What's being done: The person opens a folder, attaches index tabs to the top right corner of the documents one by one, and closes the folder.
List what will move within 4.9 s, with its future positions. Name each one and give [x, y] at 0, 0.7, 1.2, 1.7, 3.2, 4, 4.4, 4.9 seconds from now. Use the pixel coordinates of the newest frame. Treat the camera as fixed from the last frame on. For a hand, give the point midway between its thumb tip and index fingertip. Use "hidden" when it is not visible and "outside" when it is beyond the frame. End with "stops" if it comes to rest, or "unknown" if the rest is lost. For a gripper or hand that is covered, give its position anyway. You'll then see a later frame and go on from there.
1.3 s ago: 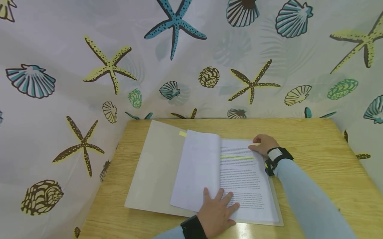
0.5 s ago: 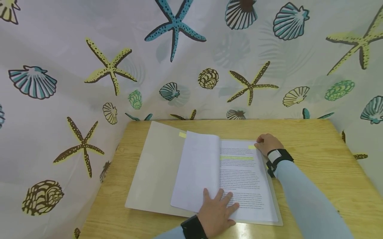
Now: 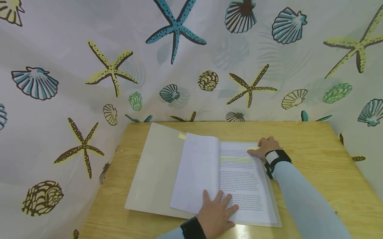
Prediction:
printed white page: [245, 180] [245, 180] [245, 180] [245, 180] [242, 180] [244, 180] [237, 181] [218, 175]
yellow index tab: [255, 149] [257, 149] [257, 149] [257, 149] [257, 149] [256, 145] [241, 138] [213, 136]
left hand: [236, 211] [212, 204] [198, 204] [197, 204] unknown
right hand: [252, 148] [252, 176] [258, 188] [257, 190] [256, 189] [262, 187] [242, 183] [227, 190]

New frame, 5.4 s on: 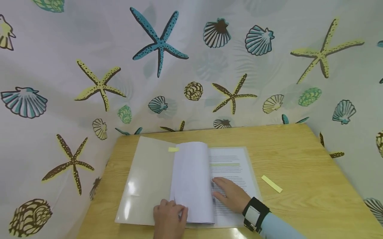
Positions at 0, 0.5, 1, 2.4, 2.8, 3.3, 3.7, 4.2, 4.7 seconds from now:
pad of yellow index tabs: [272, 184] [272, 184] [272, 184] [272, 184] [272, 184] [270, 179] [254, 176] [223, 199] [222, 200]
left hand: [188, 204] [209, 193] [213, 190] [214, 196] [216, 193] [216, 189] [219, 186] [221, 197] [221, 197]
right hand: [212, 182] [209, 182] [214, 182] [223, 183] [262, 175] [270, 179] [251, 174] [225, 195] [226, 195]

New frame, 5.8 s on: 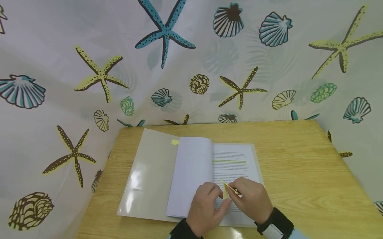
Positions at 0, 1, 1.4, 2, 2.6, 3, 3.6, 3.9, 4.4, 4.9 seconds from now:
pad of yellow index tabs: [232, 189] [249, 176] [271, 171] [274, 174] [274, 178] [274, 178] [274, 178] [274, 178] hidden hidden
yellow index tab: [225, 193] [217, 186] [218, 188] [217, 188] [229, 190] [228, 190] [223, 191] [230, 180] [242, 159] [246, 149]
left hand: [225, 195] [213, 194] [213, 191] [211, 189] [221, 192] [224, 185] [223, 185] [222, 186] [236, 207] [236, 215]
right hand: [228, 184] [245, 172] [268, 168] [271, 171] [226, 190] [224, 187] [222, 184] [229, 175] [240, 157] [242, 147]

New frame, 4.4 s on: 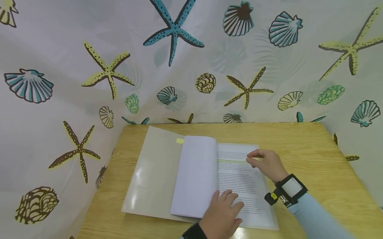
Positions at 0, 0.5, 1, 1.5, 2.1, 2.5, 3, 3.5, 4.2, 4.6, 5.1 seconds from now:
yellow index tab: [248, 159] [251, 149] [249, 147] [249, 148] stops
left hand: [241, 208] [241, 216] stops
right hand: [245, 157] [247, 147] [244, 147] [245, 148] [245, 149] stops

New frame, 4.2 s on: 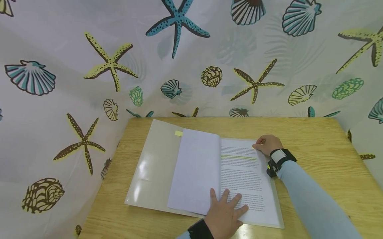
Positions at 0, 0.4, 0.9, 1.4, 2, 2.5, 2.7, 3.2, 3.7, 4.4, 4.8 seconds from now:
right hand: [254, 145] [254, 144] [254, 145] [254, 145] [253, 145] [254, 145] [256, 144] [257, 156] [259, 182] stops

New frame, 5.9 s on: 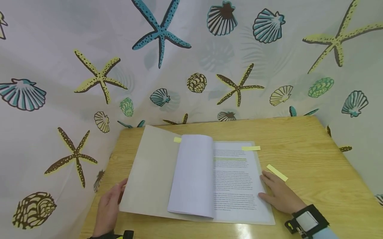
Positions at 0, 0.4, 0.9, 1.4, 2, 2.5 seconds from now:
beige folder with documents: [196, 177] [199, 176] [198, 176] [210, 179] [219, 180] hidden
yellow index tab: [178, 140] [180, 138] [182, 136] [195, 132] hidden hidden
yellow index tab: [251, 148] [251, 148] [245, 148] [238, 148] hidden hidden
left hand: [128, 178] [129, 177] [140, 181] [165, 174] [188, 177] unknown
right hand: [258, 182] [255, 184] [249, 183] [244, 181] [253, 174] unknown

